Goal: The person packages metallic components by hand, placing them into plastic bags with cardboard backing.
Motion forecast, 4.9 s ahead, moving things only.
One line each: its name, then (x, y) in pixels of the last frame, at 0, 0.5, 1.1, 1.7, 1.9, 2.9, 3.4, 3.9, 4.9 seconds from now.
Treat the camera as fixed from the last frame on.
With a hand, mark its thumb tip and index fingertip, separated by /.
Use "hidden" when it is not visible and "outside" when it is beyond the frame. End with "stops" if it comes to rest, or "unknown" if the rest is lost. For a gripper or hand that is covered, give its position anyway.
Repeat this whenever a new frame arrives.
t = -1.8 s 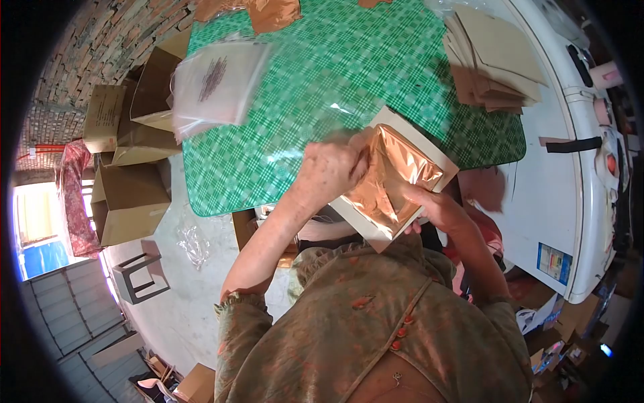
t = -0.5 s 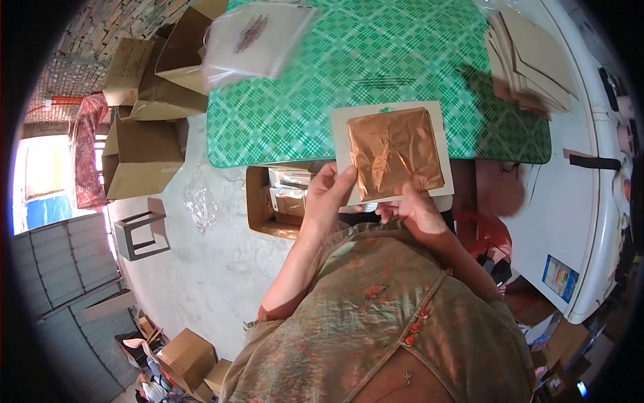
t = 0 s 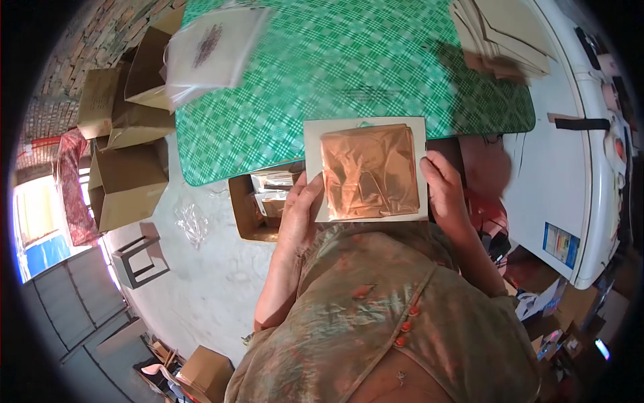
copper foil sheets on cardboard backing: (368, 170) (370, 165) (363, 104) (370, 97) (369, 97) (370, 96) (368, 98) (369, 96) (359, 99)
left hand: (319, 177)/(325, 165) (319, 165)/(329, 158) (311, 129)/(278, 103) (375, 128)/(372, 77) (375, 129)/(371, 76) (376, 130)/(373, 79) (373, 127)/(371, 79) (393, 116)/(391, 67) (391, 116)/(395, 76)
right hand: (422, 163)/(415, 164) (415, 153)/(416, 156) (427, 121)/(427, 102) (413, 111)/(407, 80) (413, 110)/(405, 78) (410, 110)/(401, 82) (408, 114)/(397, 84) (406, 111)/(400, 86) (418, 122)/(412, 99)

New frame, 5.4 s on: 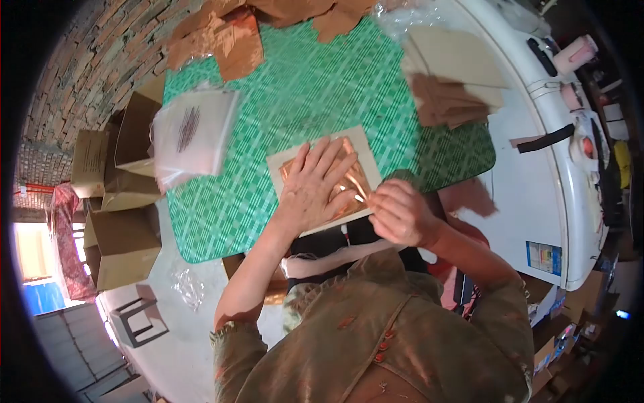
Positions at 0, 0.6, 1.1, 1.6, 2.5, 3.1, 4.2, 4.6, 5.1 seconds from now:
clear plastic film scrap: (370, 205) (401, 7) (391, 14) hidden hidden hidden hidden hidden hidden
right hand: (374, 219)/(375, 208) (414, 14)/(415, 16) (398, 10)/(383, 4) (398, 173)/(392, 166) (369, 178)/(368, 171) (357, 179)/(346, 148) (332, 204)/(319, 165) stops

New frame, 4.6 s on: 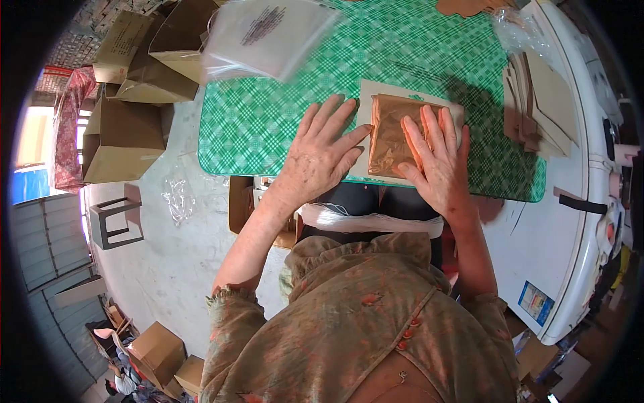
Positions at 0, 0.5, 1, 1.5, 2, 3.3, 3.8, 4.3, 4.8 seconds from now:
left hand: (358, 150)/(368, 126) (366, 148)/(375, 122) (370, 143)/(378, 114) (375, 141)/(378, 105) (370, 139)/(375, 106) (372, 146)/(381, 120) (379, 142)/(381, 122) (372, 150)/(385, 120) (366, 146)/(378, 115)

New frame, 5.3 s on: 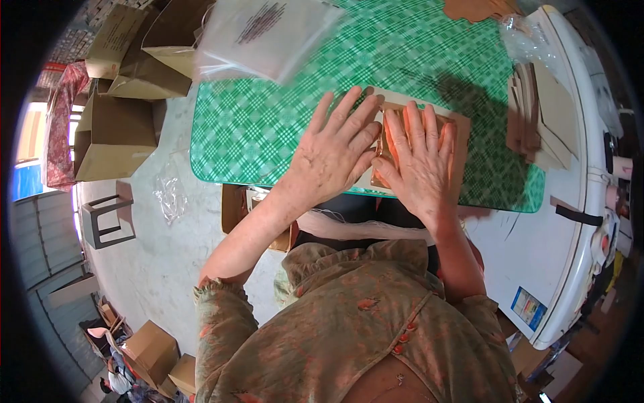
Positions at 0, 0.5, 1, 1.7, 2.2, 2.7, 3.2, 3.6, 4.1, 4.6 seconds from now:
left hand: (373, 154)/(380, 117) (377, 142)/(377, 105) (375, 136)/(385, 105) (381, 144)/(392, 111) (376, 152)/(382, 127) (364, 162)/(380, 146) (360, 165)/(375, 146) (361, 176)/(376, 157) (368, 184)/(383, 160) (371, 186)/(388, 156)
right hand: (372, 159)/(391, 112) (373, 159)/(392, 112) (373, 160)/(392, 111) (372, 159)/(392, 111) (371, 160)/(390, 115) (371, 160)/(388, 112) (372, 161)/(389, 113) (372, 159)/(388, 111) (377, 156)/(388, 112) (388, 135)/(386, 113)

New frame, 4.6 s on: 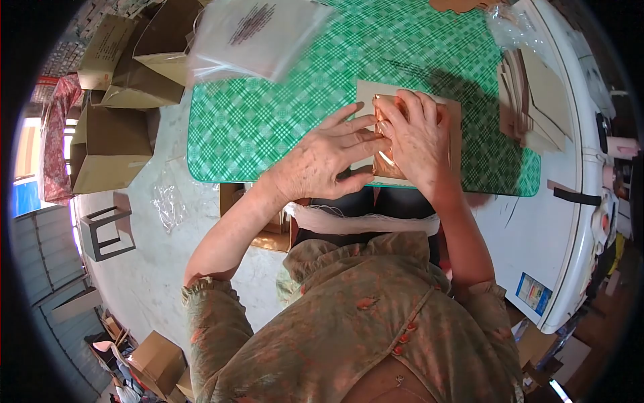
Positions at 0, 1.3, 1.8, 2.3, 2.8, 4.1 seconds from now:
left hand: (368, 176)/(384, 145) (374, 186)/(383, 166) (373, 181)/(383, 167) (372, 182)/(382, 167) (372, 181)/(383, 168) (392, 119)/(409, 93)
right hand: (383, 126)/(379, 104) (382, 126)/(382, 98) (380, 131)/(378, 89) (382, 113)/(375, 82) (387, 161)/(385, 128) (387, 192)/(400, 144)

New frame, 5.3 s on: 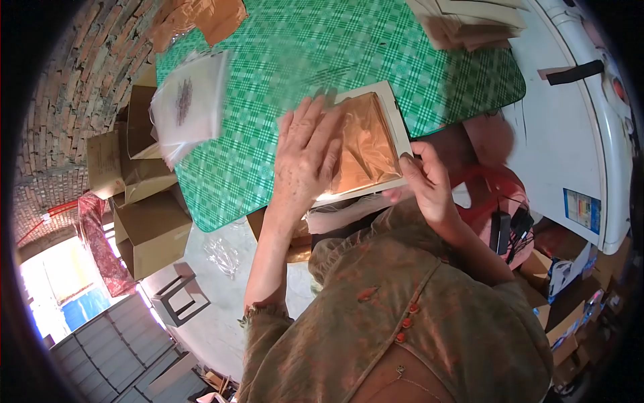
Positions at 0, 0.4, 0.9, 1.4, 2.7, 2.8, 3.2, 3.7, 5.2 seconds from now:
copper foil sheets on cardboard backing: (352, 144) (345, 128) stops
left hand: (336, 139)/(337, 107) (339, 127)/(335, 93) (352, 134)/(338, 90) unknown
right hand: (403, 159)/(397, 151) (403, 137)/(408, 116) (398, 127)/(390, 101) (401, 132)/(386, 101) (382, 138)/(378, 93) (381, 136)/(378, 94) (377, 135)/(376, 102) (385, 139)/(385, 116) (390, 147)/(387, 124)

